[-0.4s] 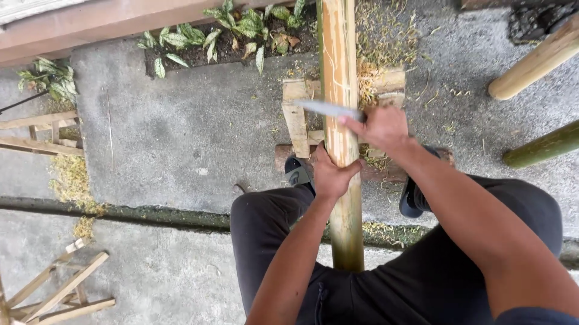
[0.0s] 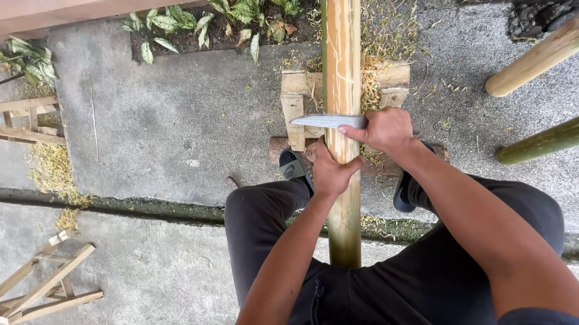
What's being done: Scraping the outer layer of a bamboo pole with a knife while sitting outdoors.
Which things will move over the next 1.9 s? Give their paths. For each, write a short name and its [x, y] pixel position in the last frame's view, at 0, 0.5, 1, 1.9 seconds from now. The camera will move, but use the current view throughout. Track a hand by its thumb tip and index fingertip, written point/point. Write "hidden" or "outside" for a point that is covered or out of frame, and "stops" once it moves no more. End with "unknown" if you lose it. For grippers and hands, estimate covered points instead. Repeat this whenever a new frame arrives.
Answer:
knife with a steel blade: [333, 121] [332, 117] [330, 108] [341, 114]
right hand: [342, 133]/[375, 133] [339, 130]/[373, 131] [336, 118]/[371, 119] [347, 123]/[380, 126]

